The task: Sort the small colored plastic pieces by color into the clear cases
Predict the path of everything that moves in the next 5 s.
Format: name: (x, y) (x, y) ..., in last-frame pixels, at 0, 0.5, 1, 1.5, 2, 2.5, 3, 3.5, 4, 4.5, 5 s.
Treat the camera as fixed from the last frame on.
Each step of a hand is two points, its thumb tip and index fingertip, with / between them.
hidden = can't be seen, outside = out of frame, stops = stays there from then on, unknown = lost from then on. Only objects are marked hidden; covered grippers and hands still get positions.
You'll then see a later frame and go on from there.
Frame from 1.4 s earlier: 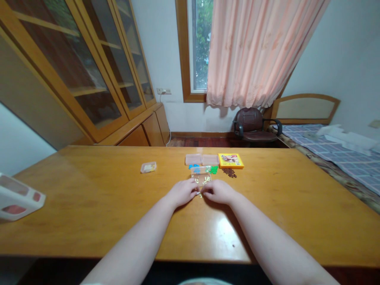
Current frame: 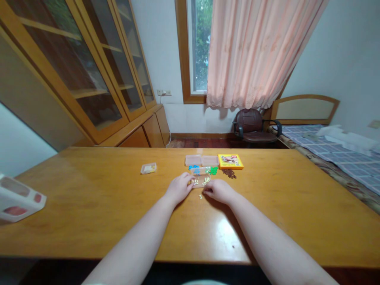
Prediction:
clear plastic case with yellow pieces: (201, 180) (201, 180) (201, 180) (201, 180) (201, 180) (200, 179) (200, 179) (184, 182) (168, 161) stops
clear hinged plastic case: (193, 160) (193, 160) (193, 160) (193, 160) (193, 160) (193, 160) (193, 160) (193, 160) (193, 160) (194, 161) (195, 175)
pile of small blue plastic pieces: (194, 169) (194, 169) (194, 169) (194, 169) (194, 169) (194, 169) (194, 169) (194, 169) (194, 169) (194, 169) (200, 184)
small yellow plastic piece: (201, 198) (201, 198) (201, 198) (202, 197) (207, 178) hidden hidden hidden hidden hidden hidden
left hand: (193, 183)/(195, 181) (199, 196)/(200, 197) (197, 194)/(197, 195) (192, 182)/(195, 175) (192, 181)/(194, 177) (199, 186)/(195, 166) (202, 198)/(203, 180) (195, 202)/(184, 182) (183, 169)/(170, 157) (197, 175)/(196, 163) (198, 194)/(197, 178)
right hand: (205, 192)/(203, 193) (205, 190)/(204, 191) (204, 199)/(201, 199) (205, 196)/(202, 198) (209, 179)/(206, 178) (208, 179)/(206, 168) (204, 190)/(201, 182) (201, 190)/(195, 185) (203, 186)/(198, 183) (210, 177)/(207, 171) (209, 179)/(206, 171)

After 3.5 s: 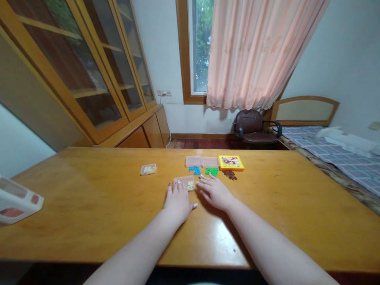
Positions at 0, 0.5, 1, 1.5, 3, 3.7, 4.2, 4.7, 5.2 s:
clear plastic case with yellow pieces: (185, 184) (168, 162) stops
clear hinged plastic case: (193, 162) (193, 162) (194, 162) (195, 176) (190, 177) (201, 182) (200, 183) (201, 183) (199, 181)
pile of small blue plastic pieces: (195, 170) (195, 170) (195, 170) (201, 186) (195, 194) (198, 196) stops
left hand: (195, 204)/(184, 184) (183, 170)/(170, 158) (198, 177)/(196, 164) (198, 195)/(198, 179) (195, 191)/(191, 176) (212, 197)/(203, 180) (189, 177)/(192, 171) (187, 177)/(189, 171) (200, 190)/(196, 173)
right hand: (201, 191)/(195, 187) (204, 188)/(198, 184) (211, 178)/(207, 172) (209, 181)/(206, 173) (200, 189)/(198, 181) (208, 184)/(205, 175) (204, 186)/(204, 176) (204, 189)/(204, 176) (202, 187)/(200, 176)

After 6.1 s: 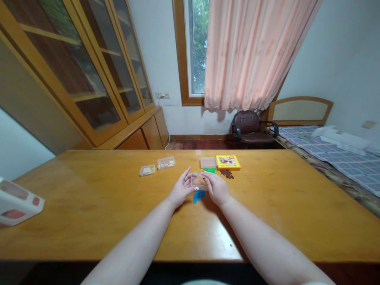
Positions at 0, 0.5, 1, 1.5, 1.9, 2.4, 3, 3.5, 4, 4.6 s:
clear hinged plastic case: (199, 181) (208, 189) (198, 175) (196, 178) stops
left hand: (198, 188)/(191, 168) (199, 196)/(202, 190) (192, 183)/(191, 182) (192, 188)/(191, 184) (193, 192)/(194, 191) (194, 193)/(194, 192) (193, 187)/(196, 186) (195, 192)/(197, 193) (195, 193)/(197, 192) (199, 195)/(197, 193)
right hand: (205, 179)/(200, 175) (218, 166)/(215, 170) (220, 166)/(217, 166) (203, 187)/(207, 191) (206, 192)/(208, 193) (205, 190)/(208, 192) (209, 194)/(204, 194) (208, 194)/(205, 195) (207, 183)/(204, 182) (206, 192)/(204, 191)

